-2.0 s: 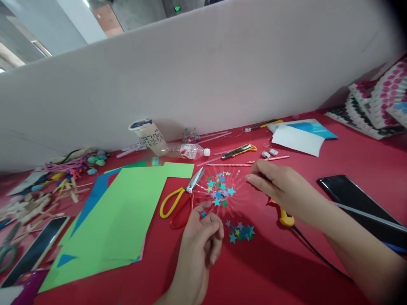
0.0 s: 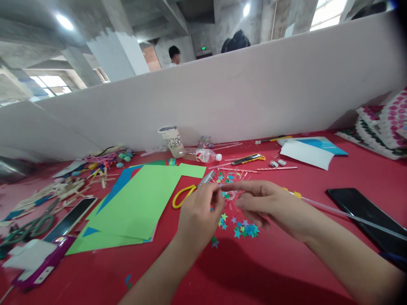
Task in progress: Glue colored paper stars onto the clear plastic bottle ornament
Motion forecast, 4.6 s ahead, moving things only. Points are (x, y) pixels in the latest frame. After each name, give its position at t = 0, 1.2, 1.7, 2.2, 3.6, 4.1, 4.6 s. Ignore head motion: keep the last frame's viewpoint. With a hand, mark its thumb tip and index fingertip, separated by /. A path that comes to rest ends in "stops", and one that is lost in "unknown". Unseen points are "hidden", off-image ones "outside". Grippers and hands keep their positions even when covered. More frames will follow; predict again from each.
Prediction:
clear plastic bottle ornament with stars: (228, 186) (228, 186) (228, 186) (230, 187) (227, 167) (234, 172) (233, 172)
left hand: (219, 193)/(220, 192) (206, 206)/(197, 221) (216, 196)/(207, 192) (209, 186)/(204, 182) (239, 184)/(234, 175) (236, 179)/(232, 173) (234, 178)/(232, 178)
right hand: (237, 200)/(222, 187) (274, 190)/(269, 192) (270, 207)/(256, 206) (263, 217)/(249, 216) (270, 181)/(261, 181) (276, 172)/(259, 164) (276, 173)/(262, 175)

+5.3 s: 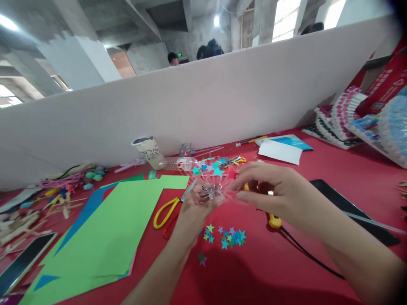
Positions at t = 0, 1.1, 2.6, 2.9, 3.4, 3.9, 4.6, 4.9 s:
clear plastic bottle ornament with stars: (212, 181) (203, 178) (204, 180) (203, 180) (202, 181) (205, 183) (206, 182) (208, 181)
left hand: (223, 198)/(218, 191) (213, 188)/(202, 184) (206, 198)/(198, 188) (207, 198)/(200, 192) (205, 190)/(197, 190) (203, 186)/(204, 187) (207, 192)/(203, 195) (214, 197)/(208, 193)
right hand: (239, 193)/(234, 195) (266, 163)/(264, 155) (242, 196)/(235, 200) (234, 196)/(226, 195) (231, 198)/(223, 201) (228, 201)/(219, 204) (243, 193)/(234, 192) (253, 186)/(243, 184)

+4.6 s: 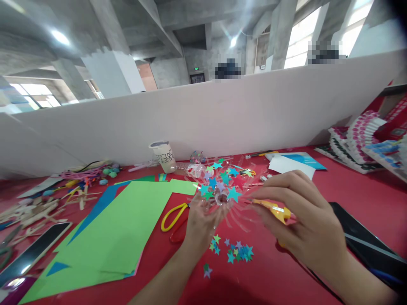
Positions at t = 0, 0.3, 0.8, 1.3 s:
left hand: (220, 200)/(216, 202) (227, 206)/(220, 200) unknown
right hand: (261, 204)/(254, 201) (271, 198)/(264, 195) (253, 206)/(248, 209) (257, 203)/(253, 200)

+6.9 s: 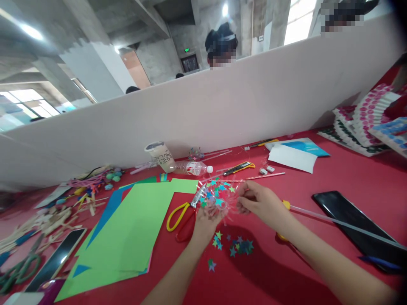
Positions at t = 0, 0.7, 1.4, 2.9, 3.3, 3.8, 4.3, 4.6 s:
yellow hot glue gun: (284, 211) (284, 211) (284, 211) (284, 211) (284, 211) (284, 211) (272, 204) (276, 200)
small purple paper star: hidden hidden (229, 238) (241, 235) (240, 237) (240, 242) (237, 242) (236, 242)
left hand: (215, 203)/(216, 198) (208, 229)/(205, 199) (223, 242)/(226, 242) (240, 235)/(245, 237) (239, 239)/(243, 239) (241, 246)/(240, 250) (237, 244)/(238, 250) (235, 244)/(235, 247)
right hand: (240, 199)/(242, 197) (242, 200)/(242, 200) (246, 238)/(244, 237) (247, 238)/(245, 243) (245, 237)/(243, 240) (242, 237)/(250, 248) (273, 212)/(287, 218) (283, 207)/(282, 206)

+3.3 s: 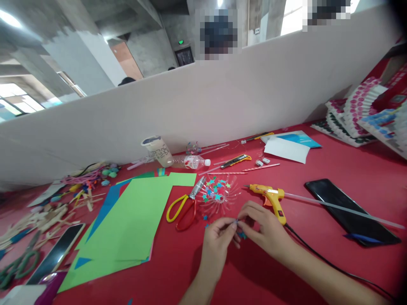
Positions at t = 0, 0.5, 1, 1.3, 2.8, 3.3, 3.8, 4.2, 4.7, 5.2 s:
yellow hot glue gun: (270, 196) (270, 196) (267, 192) (271, 188) (277, 234) (272, 232) (276, 233) stops
small purple paper star: (237, 222) (237, 226) (235, 226) (233, 226) (225, 222) stops
left hand: (237, 224)/(240, 224) (238, 230)/(237, 234) (234, 229)/(235, 234) (233, 229)/(233, 232) (224, 224)/(224, 229) stops
right hand: (241, 222)/(240, 224) (239, 222)/(247, 231) (268, 200)/(280, 205) (277, 194)/(276, 193) (274, 250)/(270, 239) (269, 248)/(262, 237) unknown

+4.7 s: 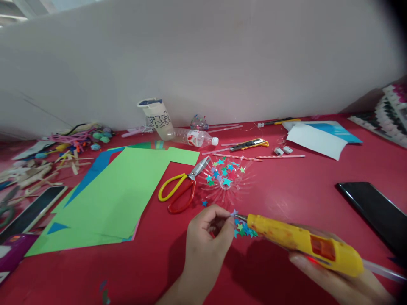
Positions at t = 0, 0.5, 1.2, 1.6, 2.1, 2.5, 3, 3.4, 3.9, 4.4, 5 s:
yellow hot glue gun: (303, 242) (303, 241) (305, 236) (301, 198) (286, 194) (271, 174) stops
small purple paper star: (235, 213) (234, 214) (236, 216) (239, 219) (247, 224) (245, 227) (245, 186) (240, 187) (240, 194) stops
left hand: (232, 219)/(233, 225) (231, 219)/(232, 225) (230, 220)/(235, 226) (237, 218)/(237, 226) (242, 223)/(242, 233) (240, 225)/(240, 238) (244, 220)/(232, 194) (255, 224)/(235, 192) (248, 220)/(235, 194) (246, 219)/(237, 195) (246, 219)/(238, 197)
right hand: (289, 256)/(282, 238) (289, 257)/(284, 234) (291, 246)/(290, 247) (295, 213)/(308, 224) (291, 201)/(304, 209) (257, 237)/(250, 237) (250, 183)/(252, 188) (250, 189)/(245, 191) (249, 195)/(244, 195) (246, 190)/(247, 194) (248, 193)/(247, 196)

